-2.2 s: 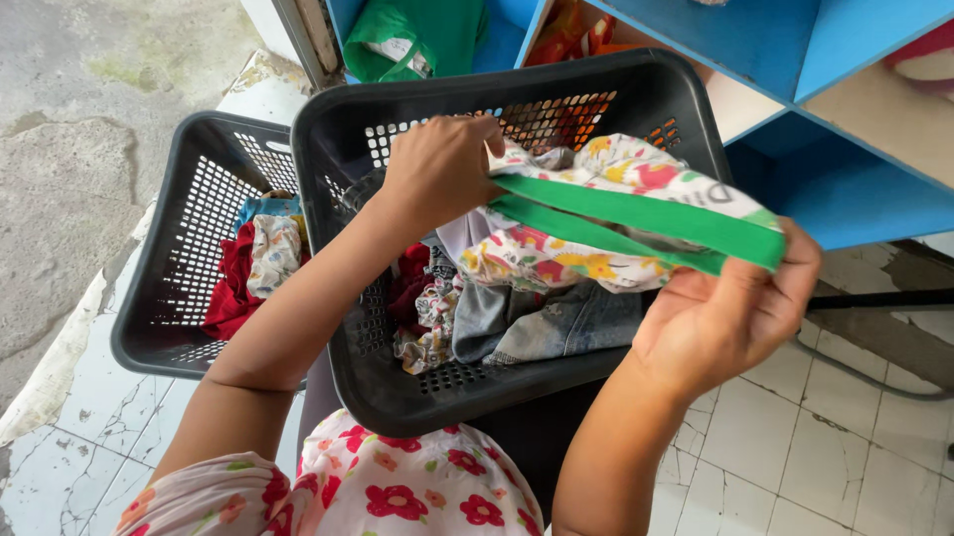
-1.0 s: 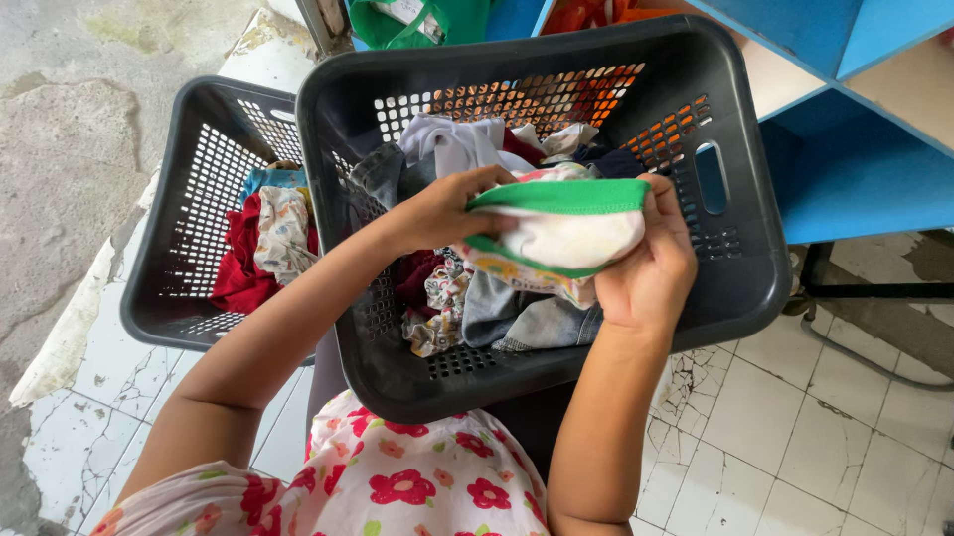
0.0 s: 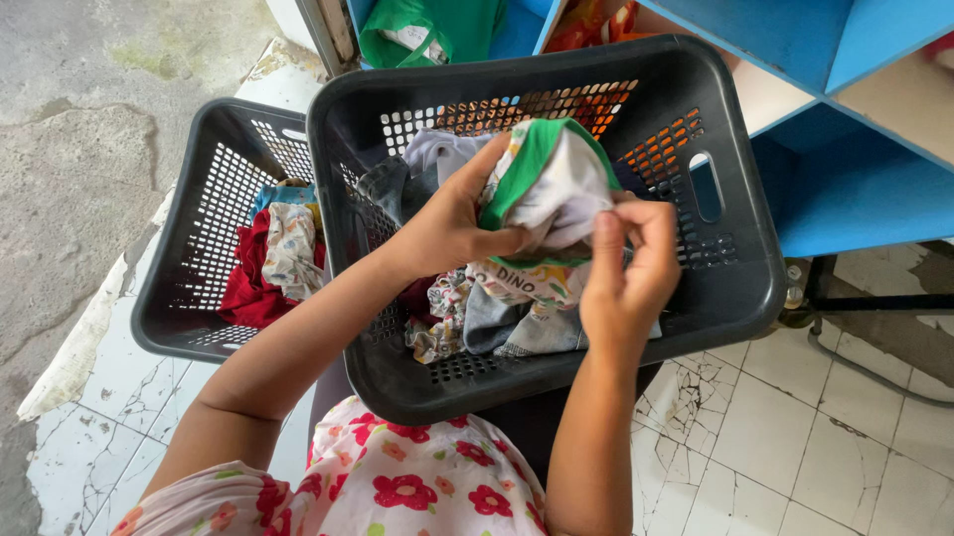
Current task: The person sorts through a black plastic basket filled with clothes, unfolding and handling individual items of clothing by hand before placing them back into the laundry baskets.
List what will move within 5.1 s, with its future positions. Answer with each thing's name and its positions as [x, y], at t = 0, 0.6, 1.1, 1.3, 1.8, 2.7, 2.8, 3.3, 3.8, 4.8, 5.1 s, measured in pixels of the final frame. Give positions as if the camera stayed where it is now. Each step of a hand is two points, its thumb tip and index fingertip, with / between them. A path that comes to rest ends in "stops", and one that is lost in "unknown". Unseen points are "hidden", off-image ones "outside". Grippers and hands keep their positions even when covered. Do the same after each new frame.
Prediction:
white dinosaur-print shirt with green collar: [546, 208] [522, 212] [528, 218] [554, 231] [536, 196] [506, 165] [516, 186] [632, 220] [551, 243] [549, 228] [523, 200]
left hand: [533, 237]/[534, 135] [476, 143]/[520, 154] [516, 249]/[534, 159] [511, 250]/[545, 190] [487, 170]/[520, 137] [494, 218]/[513, 113] [506, 235]/[529, 150] [494, 191]/[487, 150] [557, 212]/[568, 169] [466, 215]/[461, 186] [445, 194]/[463, 153]
right hand: [600, 210]/[610, 214] [606, 216]/[614, 224] [569, 213]/[582, 211] [662, 230]/[657, 227] [604, 218]/[641, 213] [523, 229]/[535, 214] [531, 222]/[538, 211] [855, 256]/[825, 225] [577, 251]/[635, 209] [623, 171]/[613, 216] [618, 157]/[613, 198]

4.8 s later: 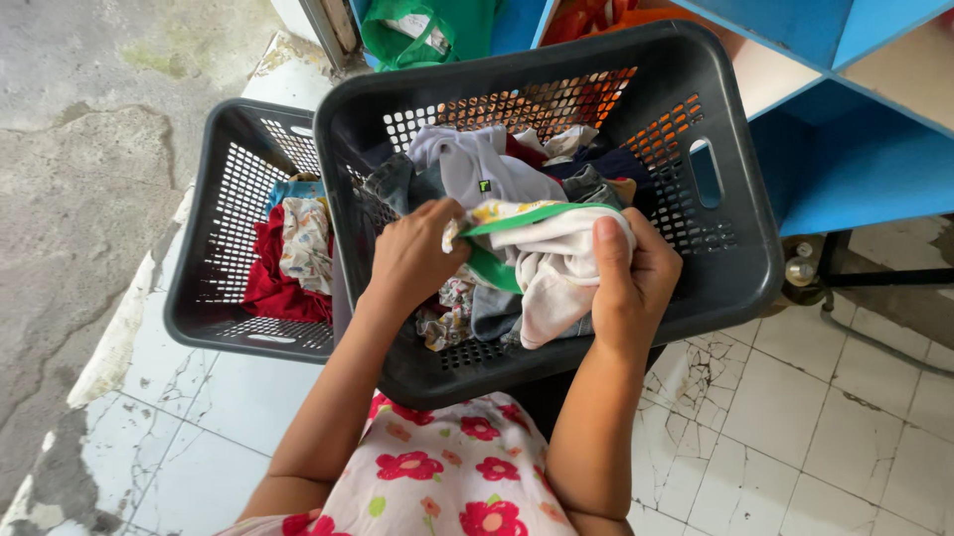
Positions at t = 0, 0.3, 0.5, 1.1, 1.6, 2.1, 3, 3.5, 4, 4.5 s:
white dinosaur-print shirt with green collar: [544, 261] [519, 233] [505, 240] [516, 224] [557, 246] [527, 239] [528, 246] [538, 243] [500, 216] [483, 210]
left hand: [466, 243]/[459, 215] [444, 233]/[458, 191] [435, 226]/[472, 174] [508, 249]/[501, 164] [485, 239]/[511, 211] [512, 214]/[522, 201] [479, 207]/[485, 196] [544, 266]/[536, 233] [492, 226]/[482, 206] [383, 125]/[345, 108]
right hand: [608, 218]/[602, 255] [608, 187]/[606, 224] [557, 215]/[566, 215] [544, 221]/[543, 216] [671, 207]/[656, 198] [564, 219]/[588, 209] [619, 263]/[620, 244] [613, 237]/[595, 226] [496, 244]/[543, 188] [580, 247]/[577, 250]

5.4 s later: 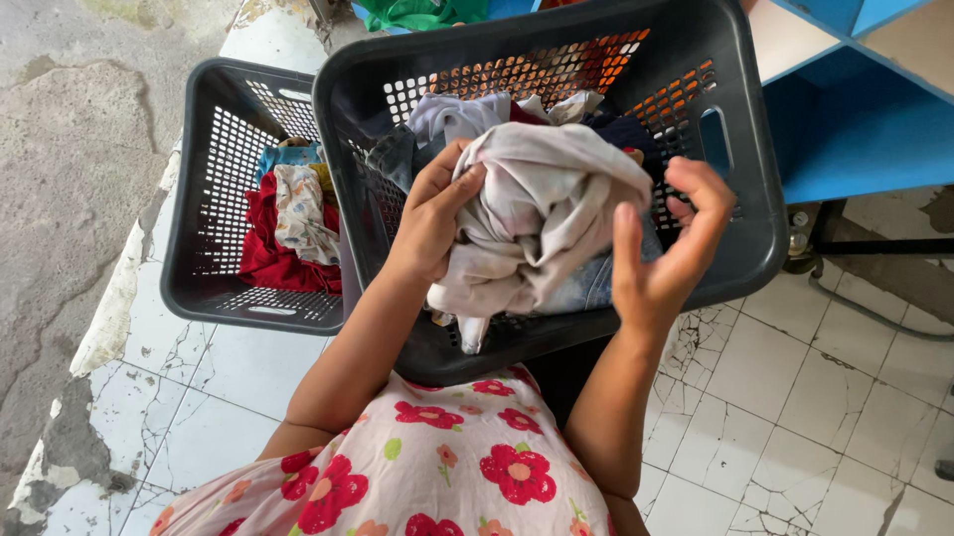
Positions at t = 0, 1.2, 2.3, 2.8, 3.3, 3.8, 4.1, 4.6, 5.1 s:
white dinosaur-print shirt with green collar: [534, 216] [516, 201] [528, 204] [589, 190] [602, 167] [491, 156] [450, 177] [477, 168] [523, 219]
left hand: [481, 165]/[497, 157] [482, 161]/[440, 104] [523, 146]/[541, 158] [551, 227]/[550, 153] [532, 187]/[493, 149] [407, 150]/[442, 146] [359, 147]/[392, 126] [325, 122]/[359, 107] [445, 235]/[423, 244]
right hand: [618, 207]/[662, 177] [609, 192]/[603, 212] [522, 241]/[559, 210] [704, 169]/[698, 171] [738, 169]/[712, 193] [548, 153]/[589, 121] [505, 201]/[511, 133] [609, 131]/[602, 120] [620, 269]/[621, 260]

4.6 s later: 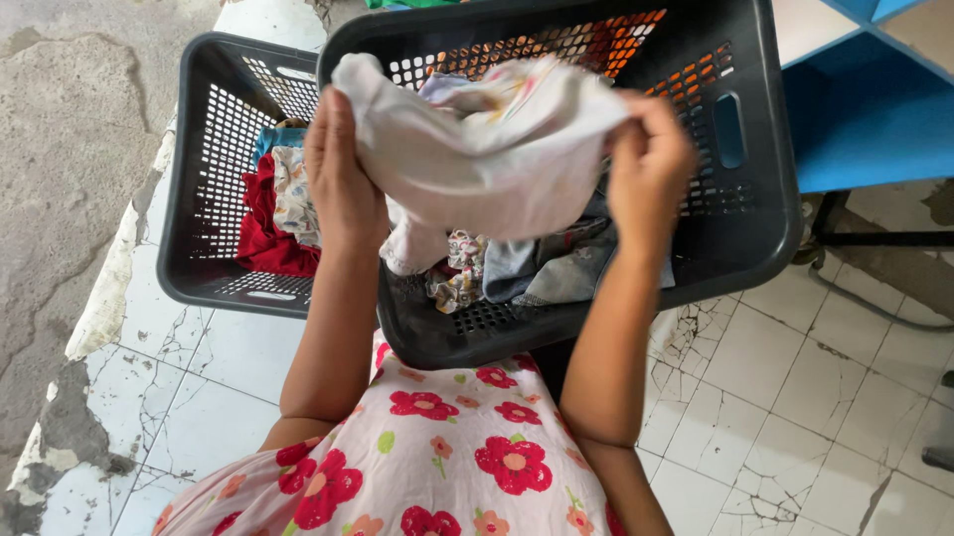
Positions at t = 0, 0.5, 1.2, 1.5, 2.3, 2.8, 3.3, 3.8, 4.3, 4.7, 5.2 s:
white dinosaur-print shirt with green collar: [484, 149] [529, 205] [526, 214] [585, 190] [568, 155] [560, 156] [573, 201] [571, 185] [585, 186] [582, 168] [528, 180]
left hand: [325, 96]/[361, 80] [448, 219]/[425, 228] [495, 213]/[460, 142] [479, 189]/[483, 122] [473, 230]/[489, 215] [470, 210]/[492, 167] [500, 199]/[517, 140] [549, 204]/[506, 98] [538, 190]/[501, 100] [510, 187]/[517, 159] [483, 183]/[487, 144]
right hand: [622, 113]/[616, 102] [626, 258]/[628, 249] [569, 216]/[580, 170] [680, 169]/[689, 137] [565, 250]/[584, 191] [599, 218]/[607, 213] [601, 204]/[691, 115] [616, 184]/[618, 183] [682, 167]/[677, 169] [684, 174]/[687, 175] [545, 212]/[586, 188]

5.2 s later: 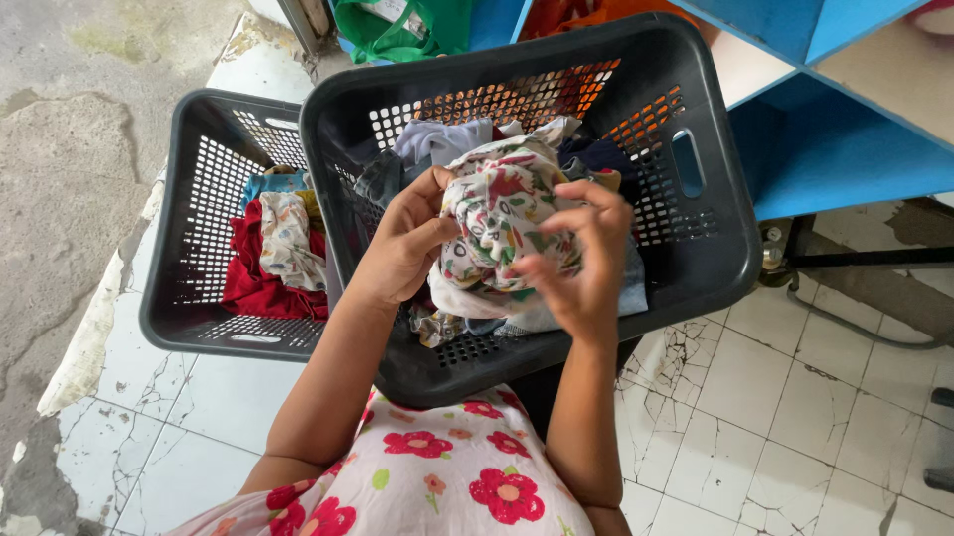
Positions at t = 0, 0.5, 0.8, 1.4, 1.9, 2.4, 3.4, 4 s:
white dinosaur-print shirt with green collar: [499, 226] [505, 268] [513, 275] [530, 295] [536, 299] [586, 285] [512, 210] [558, 242]
left hand: [458, 230]/[459, 195] [473, 225]/[464, 198] [502, 269]/[500, 247] [518, 314]/[516, 297] [532, 323]/[507, 289] [546, 238]/[553, 221] [497, 123]/[526, 143] [611, 188]/[574, 176]
right hand: [513, 256]/[550, 233] [581, 234]/[577, 269] [575, 252]/[577, 289] [567, 287]/[565, 318] [575, 291]/[568, 317] [695, 243]/[667, 263] [630, 189]/[637, 183] [685, 163]/[682, 169]

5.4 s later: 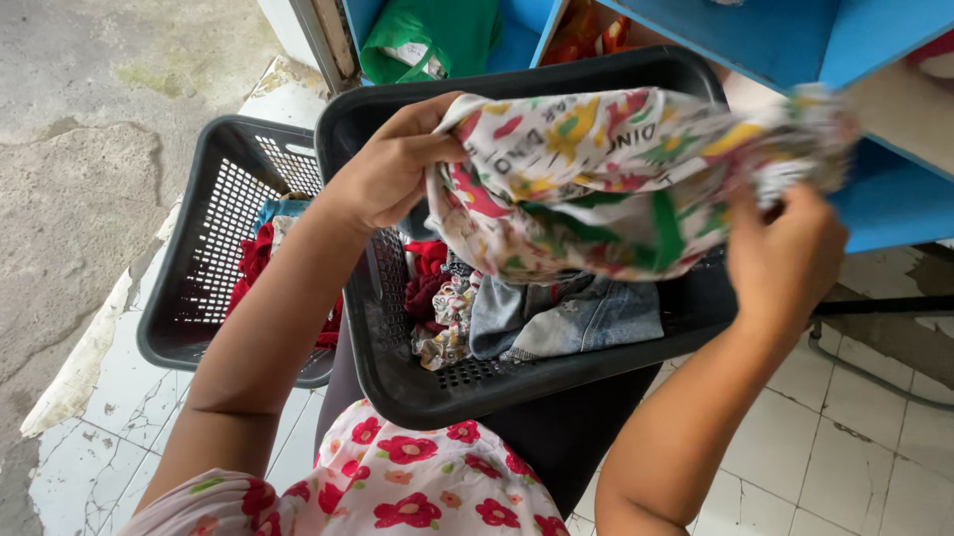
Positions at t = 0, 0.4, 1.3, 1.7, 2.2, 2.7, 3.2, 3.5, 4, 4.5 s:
white dinosaur-print shirt with green collar: [596, 182] [501, 192] [571, 248] [557, 261] [524, 210] [540, 208] [505, 257] [492, 255] [523, 263] [515, 233]
left hand: [469, 150]/[496, 119] [508, 147]/[545, 117] [552, 250]/[570, 240] [508, 307]/[506, 308] [469, 90]/[473, 109] [534, 144]/[532, 135] [515, 148]/[502, 191] [495, 121]/[525, 149] [569, 235]/[524, 197] [497, 130]/[489, 136]
right hand: [733, 171]/[760, 177] [505, 234]/[528, 190] [655, 169]/[653, 205] [665, 155]/[661, 197] [630, 188]/[649, 182] [609, 174]/[593, 172] [603, 160]/[619, 154] [581, 180]/[580, 177] [663, 180]/[641, 177] [612, 210]/[602, 133]

